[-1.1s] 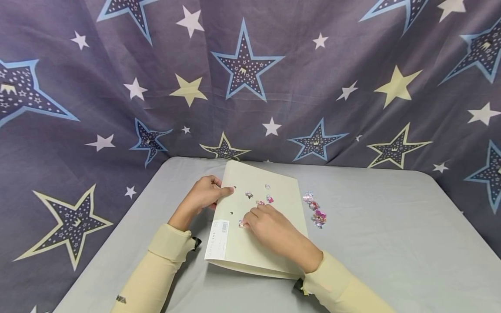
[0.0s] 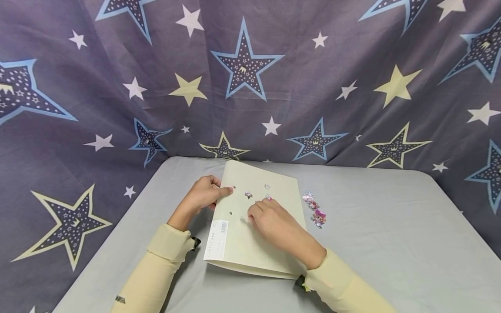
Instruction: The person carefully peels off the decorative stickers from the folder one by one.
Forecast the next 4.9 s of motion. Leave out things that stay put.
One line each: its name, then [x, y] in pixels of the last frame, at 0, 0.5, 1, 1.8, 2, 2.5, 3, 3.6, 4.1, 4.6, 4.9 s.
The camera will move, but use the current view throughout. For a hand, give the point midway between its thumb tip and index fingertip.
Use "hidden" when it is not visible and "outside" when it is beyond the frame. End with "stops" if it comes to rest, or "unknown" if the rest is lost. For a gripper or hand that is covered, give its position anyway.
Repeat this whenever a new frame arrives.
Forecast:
pink and white cartoon sticker: [245, 220] [257, 204] [277, 198] [304, 197] [308, 197] [313, 197] [312, 198] [310, 200] hidden hidden hidden
right hand: [246, 216] [255, 205] [273, 197] [299, 193] [304, 192] [313, 195] [313, 200] [309, 204] [296, 201] [279, 195] [272, 195]

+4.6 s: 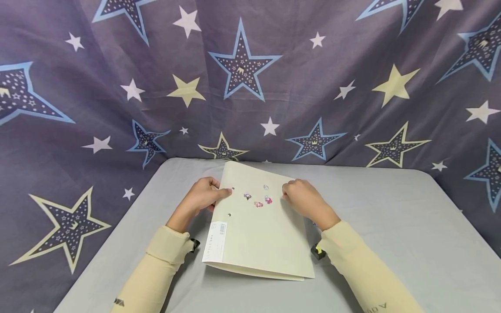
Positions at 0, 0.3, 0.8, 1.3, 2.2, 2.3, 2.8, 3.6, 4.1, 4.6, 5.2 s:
bright pink cartoon sticker: [268, 200] [268, 200] [268, 200] [267, 201] [265, 202] [265, 202] [265, 200] [268, 197] [274, 194] [288, 191] [304, 193]
right hand: [278, 196] [271, 196] [267, 198] [266, 199] [264, 199] [264, 198] [263, 197] [267, 195] [275, 190] [286, 188] [299, 191]

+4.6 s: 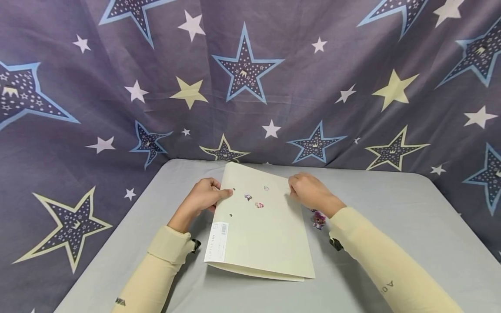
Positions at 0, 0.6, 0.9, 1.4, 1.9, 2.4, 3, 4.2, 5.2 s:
bright pink cartoon sticker: [289, 193] [304, 195] [305, 197] [306, 198] hidden hidden hidden hidden hidden
right hand: [287, 190] [300, 193] [303, 195] [306, 192] [297, 192] [284, 192] [272, 189] [261, 191] [263, 193]

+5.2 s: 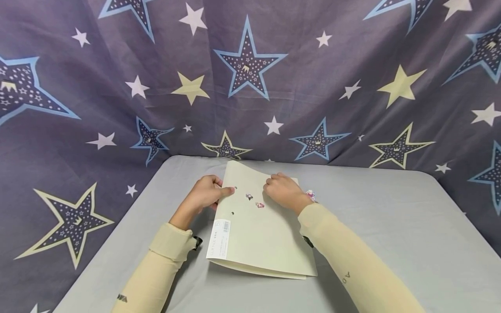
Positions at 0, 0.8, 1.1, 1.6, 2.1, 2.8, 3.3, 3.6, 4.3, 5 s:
small pale sticker: [265, 189] [264, 188] [264, 188] [266, 186] [267, 185] [269, 186] [277, 187] [288, 186] [305, 185] hidden
right hand: [265, 190] [264, 189] [263, 188] [263, 186] [264, 186] [268, 187] [277, 185] [287, 182] [302, 183] [301, 193]

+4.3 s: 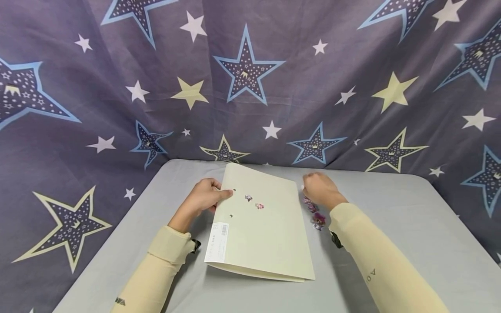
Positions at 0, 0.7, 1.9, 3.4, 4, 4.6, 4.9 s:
right hand: [300, 186] [299, 197] [279, 191] [254, 204] [254, 204] [256, 201] [258, 201]

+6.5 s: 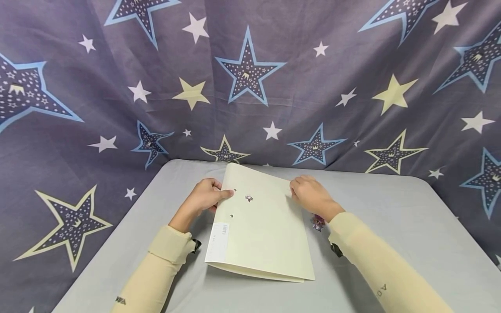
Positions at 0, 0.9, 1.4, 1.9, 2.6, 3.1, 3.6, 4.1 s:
pink and red cartoon sticker: [291, 197] [304, 200] hidden hidden hidden hidden hidden hidden
right hand: [288, 190] [299, 196] [300, 198] [289, 192] [266, 196] [257, 197] [251, 196] [248, 195]

